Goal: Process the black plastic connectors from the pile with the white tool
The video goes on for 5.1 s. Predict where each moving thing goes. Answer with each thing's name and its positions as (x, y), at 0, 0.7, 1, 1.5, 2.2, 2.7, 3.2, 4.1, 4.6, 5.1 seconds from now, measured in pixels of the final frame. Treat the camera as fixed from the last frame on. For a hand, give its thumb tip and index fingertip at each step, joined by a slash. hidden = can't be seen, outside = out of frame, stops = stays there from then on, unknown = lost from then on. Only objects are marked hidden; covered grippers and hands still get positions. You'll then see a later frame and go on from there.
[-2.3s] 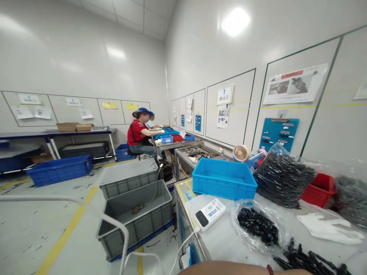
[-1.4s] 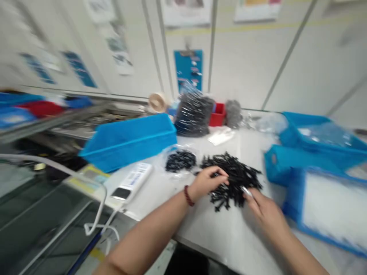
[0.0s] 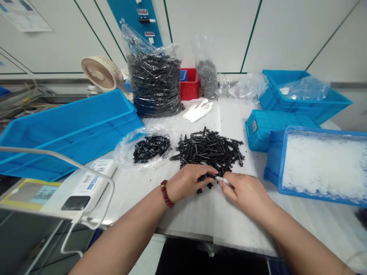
white pen-like tool: (224, 180) (225, 181) (225, 181) (229, 170) (226, 170) (225, 176) (220, 180) stops
bunch of black plastic connectors: (205, 177) (204, 177) (205, 177) (184, 153) (198, 162) (201, 169) (204, 176) stops
left hand: (214, 180)/(217, 177) (214, 179)/(217, 177) (214, 179)/(218, 178) (198, 153)/(193, 154) (200, 162)/(202, 161) (209, 171)/(210, 171) (212, 177)/(213, 177) stops
right hand: (222, 181)/(228, 187) (223, 181)/(229, 187) (219, 180)/(230, 187) (229, 172)/(228, 173) (229, 173)/(228, 177) (227, 178)/(229, 184) (224, 181)/(225, 185) (226, 182)/(224, 185) (224, 182)/(225, 187) (224, 182)/(226, 188)

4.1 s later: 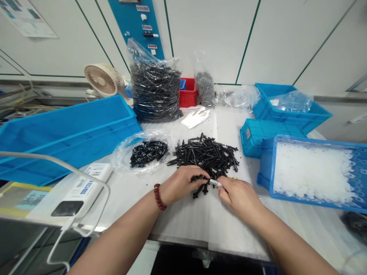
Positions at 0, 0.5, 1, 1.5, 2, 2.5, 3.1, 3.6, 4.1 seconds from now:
white pen-like tool: (216, 183) (216, 184) (216, 183) (220, 187) (223, 177) (216, 177) (228, 161) (227, 190) (223, 185)
bunch of black plastic connectors: (199, 179) (199, 180) (199, 179) (201, 182) (158, 145) hidden hidden hidden hidden
left hand: (206, 179)/(210, 179) (206, 180)/(210, 180) (207, 181)/(210, 181) (208, 184)/(212, 184) (162, 147)/(167, 143) (181, 153)/(183, 147) (210, 169)/(207, 180) (225, 203)/(224, 195) (232, 198)/(244, 186)
right hand: (221, 186)/(220, 189) (220, 186)/(220, 191) (220, 186)/(221, 192) (215, 186)/(225, 193) (223, 179)/(226, 185) (220, 179)/(215, 174) (245, 168)/(246, 161) (237, 177)/(229, 182) (221, 189)/(215, 196)

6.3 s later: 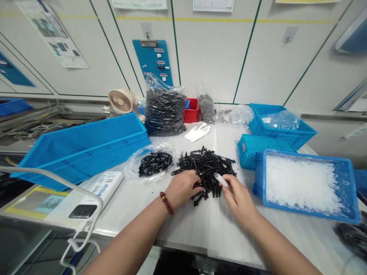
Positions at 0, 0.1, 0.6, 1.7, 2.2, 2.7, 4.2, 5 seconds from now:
white pen-like tool: (221, 180) (224, 179) (227, 182) (219, 195) (219, 192) (220, 194) (222, 189) (216, 195)
bunch of black plastic connectors: hidden (200, 185) (198, 173) (207, 192) (206, 189) (206, 190) (197, 177) (203, 190)
left hand: (202, 186)/(200, 184) (201, 187)/(199, 187) (201, 178)/(202, 179) (210, 193)/(210, 193) (209, 189)/(214, 190) (210, 190)/(213, 192) (201, 179)/(202, 178) (209, 192)/(209, 193)
right hand: (225, 185)/(219, 179) (226, 184)/(221, 177) (225, 183)/(225, 190) (218, 196)/(221, 201) (219, 195)/(220, 199) (218, 195)/(222, 201) (222, 189)/(223, 195) (217, 196)/(218, 200)

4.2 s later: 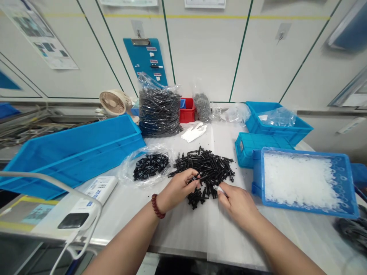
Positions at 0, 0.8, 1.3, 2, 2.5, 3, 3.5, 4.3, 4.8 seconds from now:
white pen-like tool: (220, 190) (214, 197) (214, 196) (216, 196) (219, 196) (221, 188) (218, 187) (215, 198) (213, 195)
bunch of black plastic connectors: (194, 180) (200, 192) (199, 191) (200, 191) (199, 192) (189, 182) (189, 180) (199, 194) (197, 190)
left hand: (197, 181)/(199, 179) (206, 194)/(207, 196) (206, 192)/(209, 193) (206, 193)/(209, 194) (206, 192)/(209, 191) (194, 181)/(188, 185) (195, 180)/(196, 180) (207, 197)/(208, 197) (205, 192)/(208, 194)
right hand: (220, 191)/(222, 197) (215, 198)/(216, 201) (216, 198)/(215, 201) (216, 198)/(218, 203) (216, 194)/(222, 201) (219, 190)/(221, 194) (220, 190)/(220, 195) (214, 199)/(219, 205) (217, 197)/(215, 202)

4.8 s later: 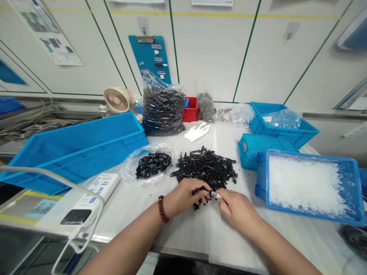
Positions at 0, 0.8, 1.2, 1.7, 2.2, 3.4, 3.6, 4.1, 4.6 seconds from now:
white pen-like tool: (216, 196) (221, 196) (222, 188) (222, 187) (220, 191) (217, 195) (220, 197) (223, 192) (219, 188)
bunch of black plastic connectors: (200, 190) (201, 192) (183, 172) (196, 179) (199, 186) (200, 191) (202, 192) (196, 184) (199, 181)
left hand: (208, 192)/(211, 194) (209, 194)/(212, 194) (199, 173)/(193, 176) (197, 180)/(203, 177) (207, 185)/(208, 185) (209, 191)/(212, 193) (210, 194)/(214, 195) (205, 184)/(208, 181) (199, 180)/(199, 182)
right hand: (220, 198)/(218, 203) (219, 196)/(225, 203) (222, 191)/(220, 192) (224, 191)/(218, 190) (223, 194)/(221, 200) (219, 197)/(220, 204) (217, 197)/(223, 206) (221, 193)/(223, 200) (222, 192)/(216, 186)

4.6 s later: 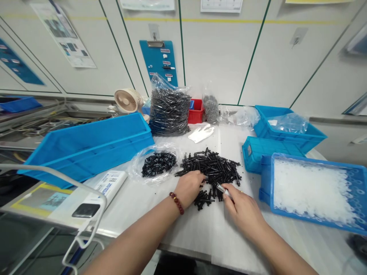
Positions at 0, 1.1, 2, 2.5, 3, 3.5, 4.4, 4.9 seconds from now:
white pen-like tool: (222, 189) (220, 195) (220, 195) (223, 199) (225, 198) (225, 198) (225, 190) (221, 195)
bunch of black plastic connectors: (202, 182) (203, 186) (205, 189) (205, 190) (206, 191) (208, 194) (159, 154) hidden
left hand: (203, 181)/(203, 183) (214, 190)/(214, 190) (213, 193)/(217, 191) (213, 195)/(216, 194) (214, 195)/(217, 195) (215, 195)/(219, 193) (161, 150)/(157, 146) (220, 195)/(215, 195)
right hand: (226, 194)/(220, 188) (225, 198)/(225, 205) (225, 198)/(224, 205) (222, 199)/(228, 208) (222, 198)/(229, 207) (220, 197)/(229, 206) (227, 192)/(221, 187) (220, 197)/(218, 195)

